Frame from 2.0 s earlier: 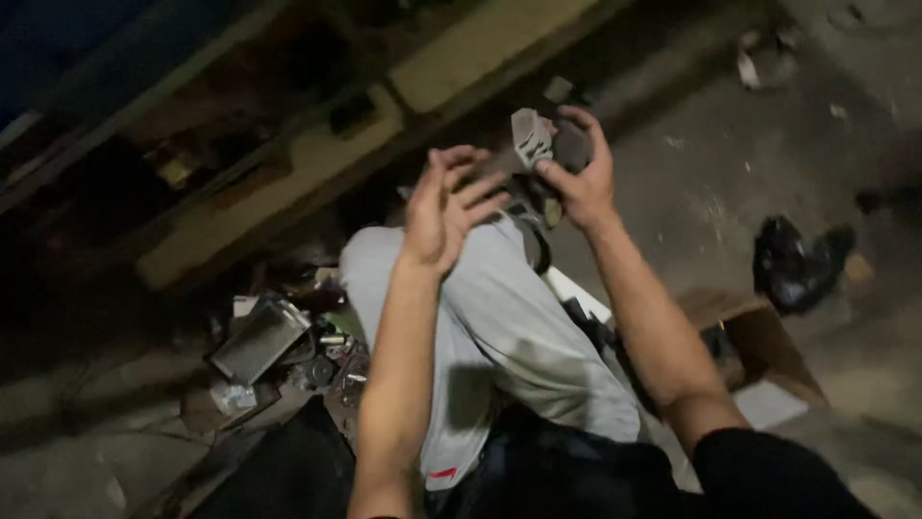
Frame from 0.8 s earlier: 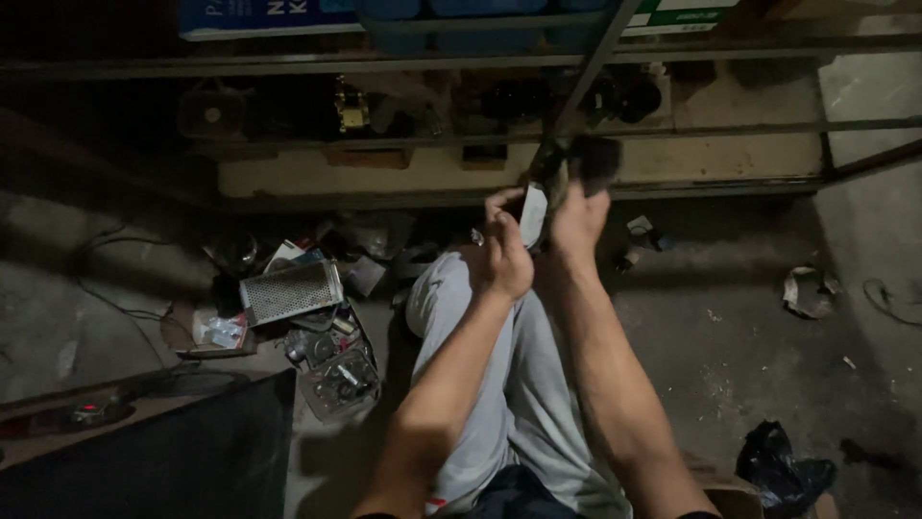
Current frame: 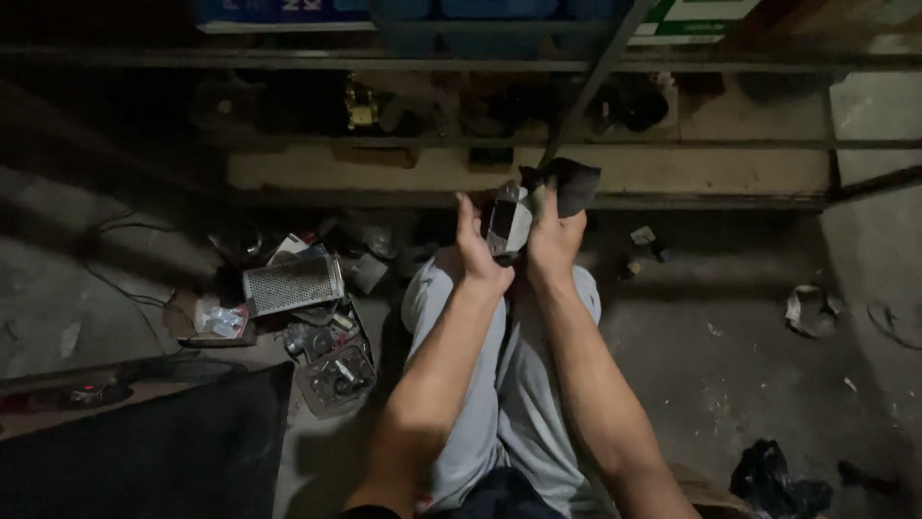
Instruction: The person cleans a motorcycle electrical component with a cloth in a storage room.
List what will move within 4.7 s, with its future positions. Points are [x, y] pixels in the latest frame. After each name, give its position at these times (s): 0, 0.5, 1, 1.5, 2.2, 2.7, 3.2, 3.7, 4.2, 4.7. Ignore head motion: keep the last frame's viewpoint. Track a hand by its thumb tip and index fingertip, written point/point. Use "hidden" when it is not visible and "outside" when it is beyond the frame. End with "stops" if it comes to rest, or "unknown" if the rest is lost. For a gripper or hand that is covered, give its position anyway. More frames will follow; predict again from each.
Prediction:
silver finned voltage regulator: [509, 225] [529, 213] [486, 219] [479, 231] [454, 193] [469, 192] [456, 189] [482, 197] [496, 203] [482, 202]
dark gray and olive cloth: [563, 187] [569, 193] [587, 207] [514, 205] [548, 180] [518, 216] [507, 211] [516, 193] [528, 195] [511, 189]
left hand: [461, 193]/[496, 178] [544, 238]/[515, 178] [479, 257]/[479, 167] [494, 253]/[476, 180] [468, 214]/[448, 166] [498, 215]/[465, 168] [478, 199]/[458, 169] [495, 203]/[486, 173] [512, 214]/[496, 171] [483, 202]/[488, 211]
right hand: [552, 181]/[549, 173] [562, 194]/[534, 194] [605, 192]/[595, 172] [497, 217]/[495, 178] [541, 183]/[533, 183] [517, 222]/[500, 204] [505, 220]/[485, 203] [521, 202]/[506, 191] [529, 202]/[504, 191] [509, 214]/[503, 202]

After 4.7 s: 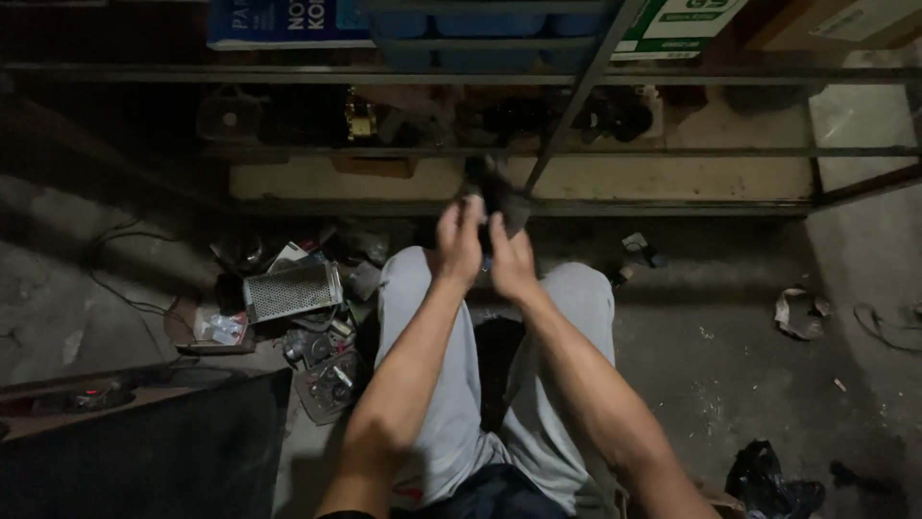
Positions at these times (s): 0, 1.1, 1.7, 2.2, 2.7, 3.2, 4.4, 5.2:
silver finned voltage regulator: [474, 206] [467, 197] [469, 197] [455, 204] [457, 208] [455, 211] [449, 200] [481, 228]
dark gray and olive cloth: [503, 193] [513, 202] [510, 212] [482, 213] [509, 211] [518, 212] [481, 223] [515, 208]
left hand: [475, 206]/[480, 215] [427, 185]/[428, 192] [445, 174]/[448, 184] [433, 181]/[443, 176] [453, 183]/[447, 178] [434, 189]/[430, 183] [429, 178]/[457, 175] [475, 209]/[484, 186]
right hand: [500, 217]/[495, 206] [516, 203]/[498, 200] [504, 209]/[492, 202] [482, 227]/[488, 207] [495, 216]/[502, 194] [510, 207]/[512, 200] [492, 231]/[499, 208] [507, 220]/[500, 194]

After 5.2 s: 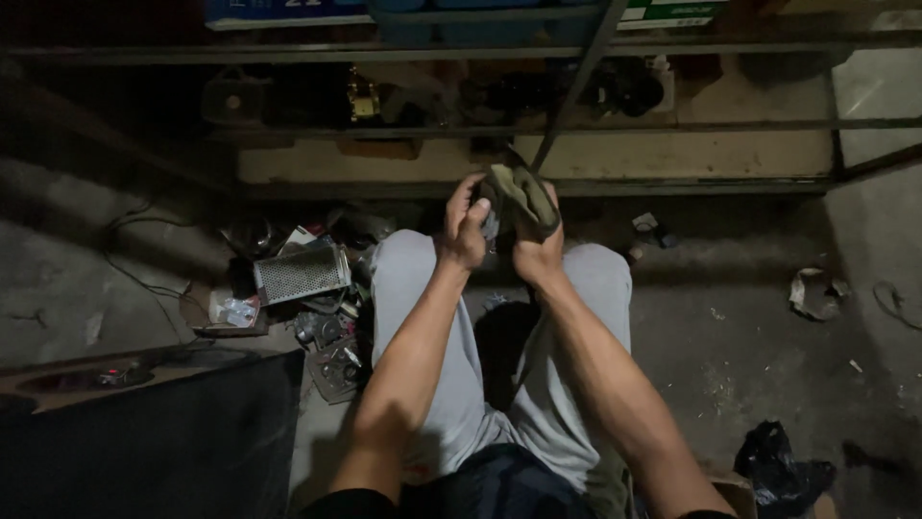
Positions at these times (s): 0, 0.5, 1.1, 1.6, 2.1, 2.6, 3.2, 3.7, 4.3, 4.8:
silver finned voltage regulator: [487, 219] [489, 214] [492, 208] [480, 222] [474, 223] [469, 223] [482, 207] [480, 221] [487, 216] [516, 223]
dark gray and olive cloth: [520, 198] [506, 200] [524, 198] [506, 201] [514, 213] [508, 216] [536, 198] [516, 222] [522, 223] [553, 210]
left hand: [481, 200]/[490, 177] [469, 189]/[470, 173] [512, 212]/[501, 177] [499, 233]/[502, 202] [489, 237]/[479, 205] [486, 237]/[470, 211] [461, 197]/[472, 187] [467, 196]/[479, 207] [465, 195]/[474, 191] [505, 204]/[512, 213]
right hand: [512, 210]/[505, 184] [504, 224]/[495, 199] [537, 201]/[521, 182] [507, 223]/[495, 193] [528, 211]/[528, 191] [503, 226]/[500, 195] [543, 202]/[540, 187] [515, 231]/[503, 207] [514, 226]/[512, 202] [554, 206]/[547, 193]

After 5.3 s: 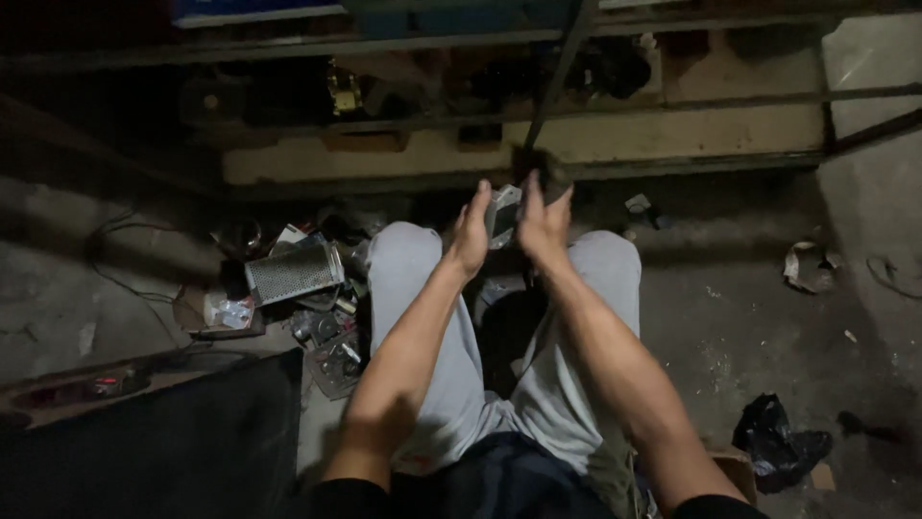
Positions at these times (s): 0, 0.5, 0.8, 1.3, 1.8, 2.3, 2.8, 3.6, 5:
silver finned voltage regulator: [503, 216] [485, 222] [472, 220] [460, 210] [455, 208] [464, 201] [469, 198] [454, 206] [472, 205]
dark gray and olive cloth: [545, 182] [503, 197] [505, 196] [489, 194] [472, 204] [541, 177] [492, 195] [506, 189] [516, 186]
left hand: [480, 186]/[509, 192] [469, 193]/[495, 192] [455, 190]/[486, 191] [437, 182]/[470, 175] [427, 177]/[451, 172] [437, 189]/[454, 182] [469, 193]/[478, 184] [422, 181]/[458, 177] [470, 215]/[444, 178]
right hand: [535, 171]/[531, 169] [498, 204]/[491, 183] [506, 205]/[508, 174] [489, 225]/[487, 175] [484, 241]/[481, 192] [560, 185]/[551, 178] [498, 201]/[496, 181] [515, 187]/[509, 173] [541, 175]/[524, 164]

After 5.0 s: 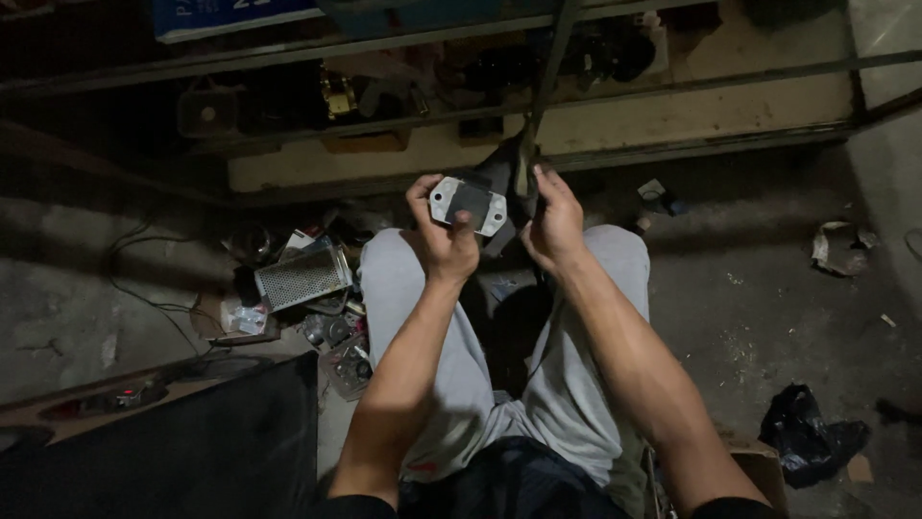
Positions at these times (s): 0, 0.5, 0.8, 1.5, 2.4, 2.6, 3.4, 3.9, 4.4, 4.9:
silver finned voltage regulator: [468, 205] [461, 203] [467, 204] [461, 223] [465, 211] [467, 210] [469, 209] [467, 210] [466, 203] [447, 191]
dark gray and olive cloth: [513, 182] [518, 184] [520, 179] [488, 203] [527, 183] [523, 184] [501, 189] [504, 199] [518, 191] [511, 186]
left hand: [465, 216]/[439, 179] [431, 197]/[447, 174] [422, 192]/[470, 190] [442, 183]/[480, 193] [435, 198]/[452, 175] [437, 200]/[456, 173] [459, 197]/[466, 175] [456, 196]/[464, 180] [445, 191]/[457, 178] [411, 191]/[432, 179]
right hand: [538, 169]/[520, 159] [544, 164]/[525, 156] [549, 163]/[536, 159] [498, 224]/[495, 187] [547, 168]/[531, 165] [541, 172]/[523, 164] [508, 192]/[497, 179] [501, 198]/[503, 193] [519, 177]/[516, 180] [500, 192]/[505, 176]

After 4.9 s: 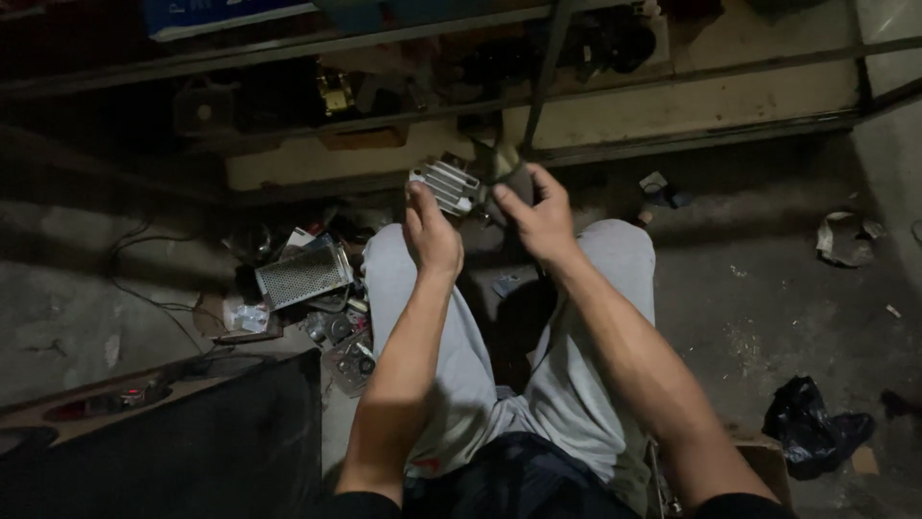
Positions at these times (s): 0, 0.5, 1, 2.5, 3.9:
silver finned voltage regulator: [445, 187] [461, 186] [482, 206] [480, 226] [439, 195]
dark gray and olive cloth: [509, 182] [501, 184] [561, 154] [482, 195] [475, 201]
left hand: [409, 188]/[430, 175] [459, 197]/[448, 170] [478, 208]/[460, 168] [455, 204]/[491, 207] [418, 185]/[424, 167]
right hand: [498, 188]/[503, 172] [494, 203]/[497, 185] [570, 166]/[566, 158] [485, 216]/[480, 182] [459, 222]/[455, 196]

